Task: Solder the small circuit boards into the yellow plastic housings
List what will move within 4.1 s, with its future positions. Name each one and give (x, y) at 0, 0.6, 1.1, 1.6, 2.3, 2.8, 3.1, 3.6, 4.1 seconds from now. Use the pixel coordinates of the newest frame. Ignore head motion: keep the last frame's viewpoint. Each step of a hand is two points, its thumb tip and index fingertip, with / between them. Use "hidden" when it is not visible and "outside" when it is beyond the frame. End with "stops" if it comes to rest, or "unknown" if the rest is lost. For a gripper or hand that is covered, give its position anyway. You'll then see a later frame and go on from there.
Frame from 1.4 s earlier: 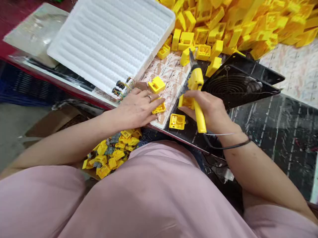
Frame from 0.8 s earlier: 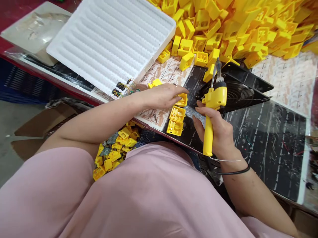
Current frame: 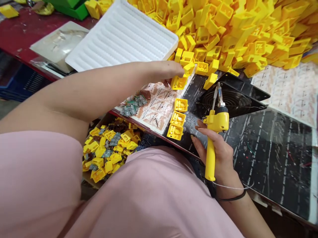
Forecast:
yellow soldering gun: (215, 127) (192, 127) (197, 122) (199, 122) (205, 118) (202, 120) (201, 121) (219, 137) (216, 152)
yellow plastic housing: (179, 82) (184, 93) stops
small brown-backed circuit board: (145, 95) (145, 95) (145, 95) (121, 53) (174, 131) (172, 135) hidden hidden hidden
left hand: (180, 80)/(183, 80) (178, 69)/(176, 71) (120, 112)/(134, 106) (127, 71)/(135, 73) (168, 129)/(177, 113) (180, 120)/(185, 124) (172, 120)/(171, 121) (164, 123)/(167, 125) (164, 124)/(163, 126)
right hand: (192, 137)/(197, 130) (173, 145)/(176, 132) (174, 138)/(180, 122) (181, 133)/(181, 122) (178, 133)/(186, 126) (175, 134)/(184, 126) (177, 136)/(182, 126) (203, 157)/(210, 134) (212, 153)/(225, 141)

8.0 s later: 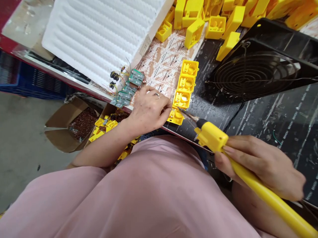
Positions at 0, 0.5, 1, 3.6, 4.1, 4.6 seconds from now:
yellow soldering gun: (219, 142) (215, 121) (213, 102) hidden (237, 130) (230, 136)
small green circuit board: (136, 77) (136, 77) (137, 79) (166, 98) hidden hidden
left hand: (169, 105)/(167, 109) (168, 104)/(169, 106) (141, 66)/(135, 70) (167, 79)/(168, 83) (174, 94)/(165, 97) (174, 102)/(171, 105)

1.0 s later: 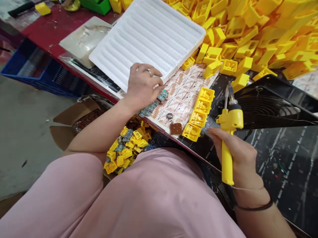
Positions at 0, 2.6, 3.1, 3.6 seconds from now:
yellow soldering gun: (230, 126) hidden (252, 153) (245, 159)
small green circuit board: (162, 96) (187, 116) hidden hidden
left hand: (169, 86)/(162, 88) (192, 101)/(189, 104) (192, 113)/(182, 113) (191, 119)/(186, 121)

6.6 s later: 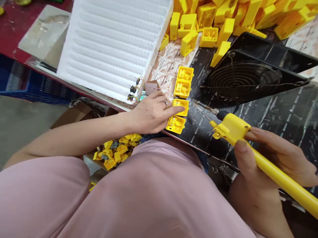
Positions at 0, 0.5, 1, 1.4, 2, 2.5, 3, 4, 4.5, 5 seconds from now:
yellow soldering gun: hidden hidden (186, 59) (196, 85) (194, 113) (213, 120) (223, 117) (239, 135) (247, 143) (229, 137)
yellow plastic housing: (182, 89) (182, 89) (184, 93) (178, 113) (183, 123) (185, 127) stops
yellow plastic housing: (185, 74) (185, 74) (183, 88) (182, 98) (187, 108) (192, 114) stops
small green circuit board: hidden (142, 84) (142, 84) (138, 80) (157, 96) (169, 107) (183, 115) hidden hidden hidden

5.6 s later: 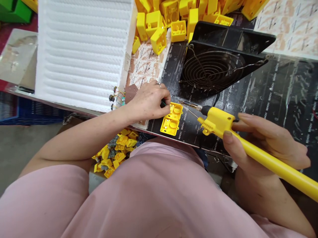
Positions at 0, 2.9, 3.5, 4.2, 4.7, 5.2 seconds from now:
yellow soldering gun: (224, 127) (211, 127) (195, 125) (203, 122) (219, 145) (225, 152)
small brown-backed circuit board: hidden (132, 96) (155, 119) (172, 128) hidden hidden
left hand: (166, 106)/(165, 105) (130, 100)/(130, 93) (166, 130)/(161, 134) (168, 119)/(172, 119) (155, 118)/(159, 119) (157, 121)/(159, 124)
right hand: (215, 131)/(241, 112) (198, 139)/(197, 127) (173, 136)/(163, 139) (177, 133)/(177, 138) (213, 171)/(217, 134) (221, 153)/(240, 139)

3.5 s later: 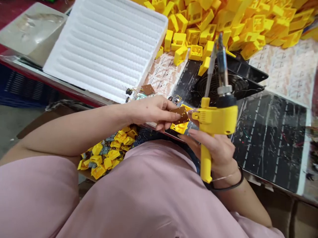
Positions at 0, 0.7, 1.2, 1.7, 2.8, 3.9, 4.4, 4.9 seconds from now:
yellow soldering gun: (214, 124) (220, 123) (231, 143) (230, 151) (217, 151) (219, 152) (221, 149) (220, 146)
small brown-backed circuit board: (180, 116) (194, 125) hidden hidden hidden hidden hidden hidden
left hand: (192, 125)/(181, 130) (198, 115)/(196, 117) (170, 118)/(171, 120) (170, 121)/(170, 124) (171, 121)/(166, 125) (171, 121)/(166, 124) (170, 120)/(166, 124) (174, 115)/(171, 117)
right hand: (189, 133)/(187, 132) (192, 132)/(198, 133) (224, 163)/(230, 134) (226, 153)/(245, 140) (218, 161)/(221, 163) (224, 162)/(221, 163) (222, 155)/(226, 144) (217, 152)/(235, 141)

